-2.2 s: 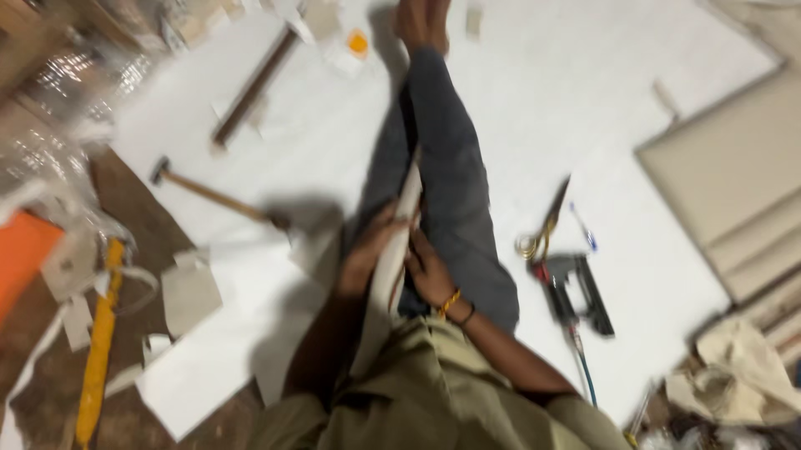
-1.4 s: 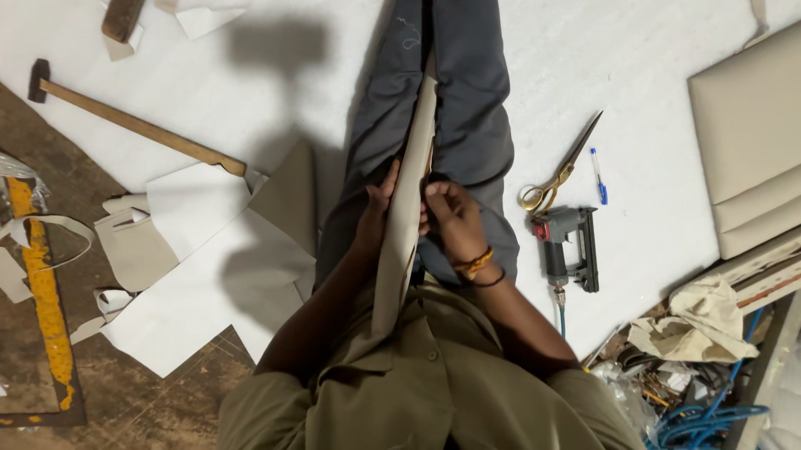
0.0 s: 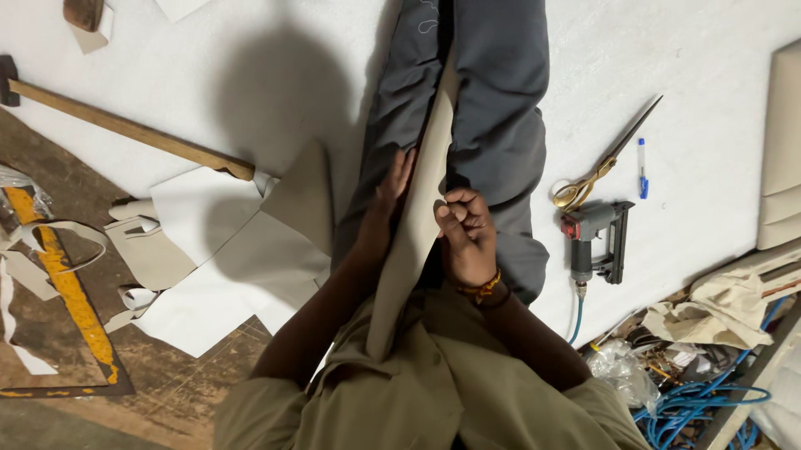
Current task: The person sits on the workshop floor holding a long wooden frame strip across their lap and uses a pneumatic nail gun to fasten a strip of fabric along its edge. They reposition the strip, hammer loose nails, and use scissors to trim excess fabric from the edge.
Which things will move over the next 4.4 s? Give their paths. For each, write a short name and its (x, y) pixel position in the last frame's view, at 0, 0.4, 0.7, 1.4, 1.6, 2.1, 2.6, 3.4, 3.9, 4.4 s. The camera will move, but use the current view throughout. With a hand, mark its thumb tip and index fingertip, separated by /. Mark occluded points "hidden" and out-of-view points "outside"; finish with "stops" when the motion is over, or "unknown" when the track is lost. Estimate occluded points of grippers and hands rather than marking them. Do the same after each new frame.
beige fabric-covered wooden strip: (423, 210) (426, 209) (422, 207) (422, 219) (425, 224) (420, 227) (425, 228) (419, 215) (427, 223) (431, 207)
grey and red pneumatic nail gun: (596, 235) (596, 235) (596, 235) (601, 236) (620, 246) (514, 221) (533, 224) (537, 218) (518, 211) (657, 237)
left hand: (397, 194)/(408, 153) (419, 189)/(421, 144) (432, 204)/(433, 154) (431, 206)/(439, 160) (429, 205)/(438, 156) (425, 212)/(434, 155) (427, 215)/(436, 156) (433, 199)/(419, 140) (438, 208)/(441, 143) (432, 195)/(424, 156)
right hand: (443, 209)/(448, 197) (448, 211)/(446, 195) (439, 211)/(438, 195) (561, 242)/(591, 242) (602, 261)/(614, 254) (519, 249)/(514, 232) (536, 249)/(534, 243) (543, 241)/(538, 240) (525, 231)/(527, 237) (649, 267)/(650, 256)

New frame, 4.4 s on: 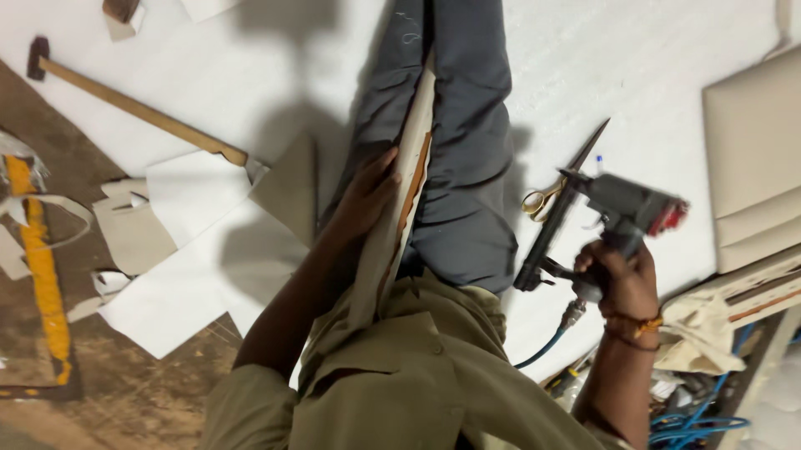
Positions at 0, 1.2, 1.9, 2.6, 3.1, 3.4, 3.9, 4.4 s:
beige fabric-covered wooden strip: (399, 194) (407, 195) (397, 215) (385, 207) (398, 186) (398, 193) stops
grey and red pneumatic nail gun: (603, 225) (552, 242) (545, 264) stops
left hand: (400, 180)/(394, 147) (422, 169)/(415, 125) (400, 271)/(380, 202) (377, 284)/(360, 215) (397, 219)/(399, 176) (372, 210)/(387, 178) (352, 186)/(376, 160) (381, 203)/(383, 160)
right hand: (597, 251)/(598, 241) (522, 258)/(544, 250) (417, 220)/(383, 203) (439, 86)/(426, 56) (431, 208)/(429, 188) (424, 227)/(428, 203) (383, 260)/(402, 189) (389, 257)/(402, 192)

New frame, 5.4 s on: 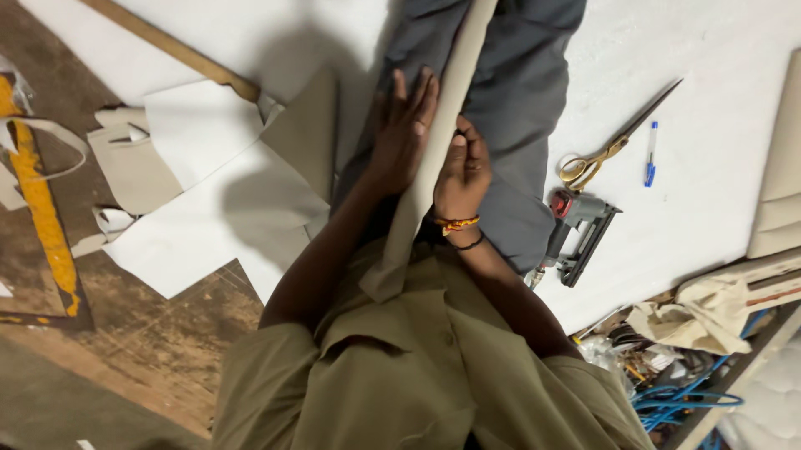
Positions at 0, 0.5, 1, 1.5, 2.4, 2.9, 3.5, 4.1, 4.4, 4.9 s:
beige fabric-covered wooden strip: (434, 148) (436, 151) (430, 154) (424, 154) (416, 151) (411, 157) (417, 154) (444, 166) stops
grey and red pneumatic nail gun: (577, 229) (577, 229) (577, 229) (588, 226) (499, 159) (498, 174) (584, 199) (574, 238) stops
left hand: (434, 129)/(424, 79) (447, 155)/(452, 99) (437, 156)/(453, 115) (426, 159)/(445, 113) (410, 156)/(422, 107) (417, 164)/(420, 107) (430, 160)/(428, 103) (407, 223)/(418, 173) (402, 205)/(429, 154) (402, 206)/(427, 148)
right hand: (460, 137)/(453, 119) (459, 141)/(455, 123) (597, 237)/(604, 234) (555, 238)/(574, 233) (503, 187)/(500, 177) (503, 205)/(493, 184) (573, 232)/(598, 191) (557, 235)/(573, 231) (471, 185)/(465, 180) (459, 180)/(458, 171)

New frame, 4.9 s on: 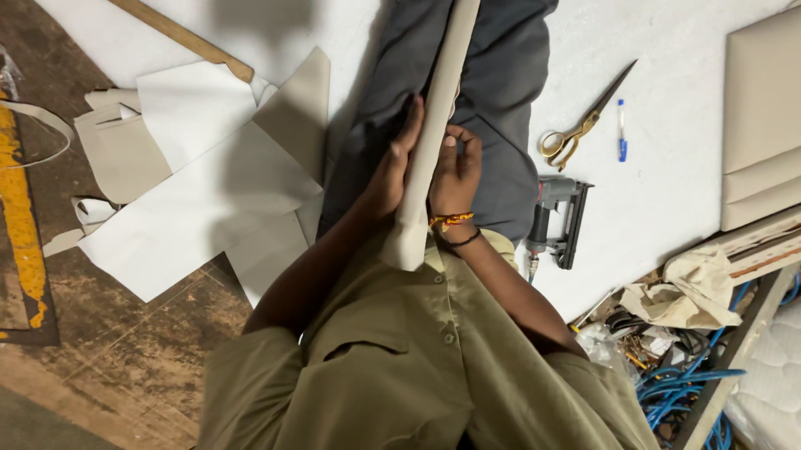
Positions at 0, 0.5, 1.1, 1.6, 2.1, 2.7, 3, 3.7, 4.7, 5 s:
beige fabric-covered wooden strip: (434, 119) (433, 98) (441, 101) (454, 108) (453, 104) (453, 124) (453, 124) (455, 120) (546, 109) (546, 109)
grey and red pneumatic nail gun: (561, 214) (561, 214) (561, 214) (561, 214) (561, 214) (602, 208) (492, 170) (486, 177) (659, 160) (632, 141)
left hand: (399, 152)/(419, 103) (423, 215)/(400, 124) (424, 206)/(415, 112) (432, 160)/(435, 110) (409, 163)/(418, 116) (408, 172)/(413, 117) (410, 175)/(409, 115) (410, 179)/(407, 117) (507, 189)/(515, 153) (542, 184)/(549, 208)
right hand: (451, 136)/(449, 130) (438, 144)/(437, 138) (435, 149)/(431, 144) (437, 152)/(434, 149) (565, 194)/(572, 203) (594, 237)/(600, 224) (510, 209)/(496, 181) (496, 215)/(481, 185) (662, 206)/(651, 177) (658, 178)/(645, 157)

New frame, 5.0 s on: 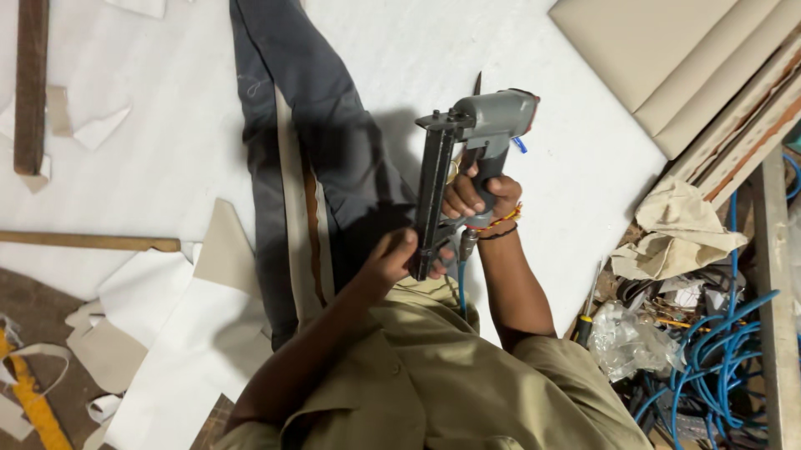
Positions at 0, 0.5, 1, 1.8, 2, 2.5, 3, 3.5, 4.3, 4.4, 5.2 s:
grey and red pneumatic nail gun: (463, 162) (439, 172) (473, 179) (475, 181) (475, 182) (475, 174) (458, 169) (456, 169) (459, 179) stops
left hand: (412, 232)/(442, 243) (409, 247)/(443, 240) (459, 283)/(482, 269) (460, 315)/(475, 298) (462, 317)/(473, 300) (453, 316)/(456, 293) (445, 108)/(452, 68) (394, 76)/(402, 69) (425, 140)/(455, 131) (429, 140)/(455, 130) (420, 187)/(434, 173)
right hand: (499, 182)/(476, 172) (468, 179)/(451, 169) (486, 174)/(465, 174) (481, 158)/(473, 165) (478, 160)/(474, 163) (493, 161)/(480, 151) (483, 164)/(467, 156) (481, 165)/(459, 152) (482, 173)/(461, 150) (483, 173)/(460, 158) (477, 172)/(451, 155)

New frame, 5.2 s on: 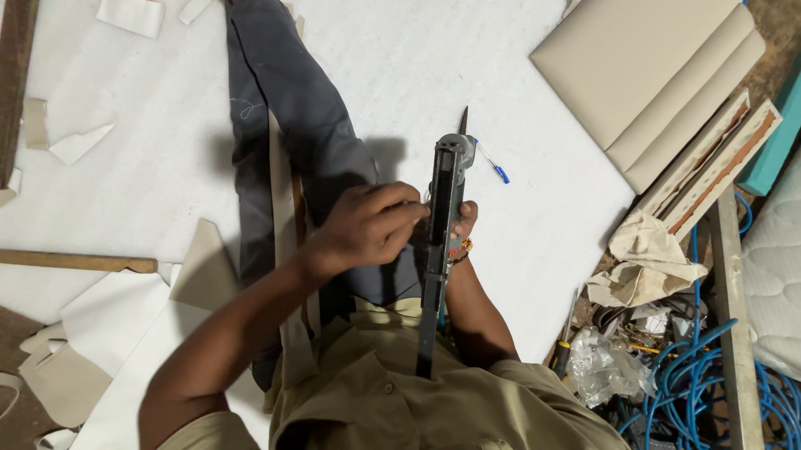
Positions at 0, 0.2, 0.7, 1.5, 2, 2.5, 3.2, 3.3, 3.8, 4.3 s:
grey and red pneumatic nail gun: (444, 212) (448, 212) (421, 191) (408, 184) (405, 186) (410, 187) (408, 190) (408, 190) (400, 187) (397, 187)
gold-handled scissors: (463, 121) (463, 121) (463, 121) (459, 164) (443, 240) (431, 234) (439, 237) (440, 236) (484, 254) (490, 261)
left hand: (410, 219)/(424, 206) (429, 213)/(421, 197) (435, 267)/(427, 238) (434, 254)/(422, 240) (427, 259)/(417, 241) (430, 263)/(414, 241) (427, 262)/(416, 240) stops
right hand: (463, 204)/(439, 188) (466, 201)/(442, 189) (455, 160)/(421, 168) (459, 146)/(470, 138) (451, 237)/(449, 204) (434, 225)/(438, 197) (429, 235)/(434, 206) (429, 233)/(433, 206) (480, 256)/(488, 229) (486, 260)/(492, 245)

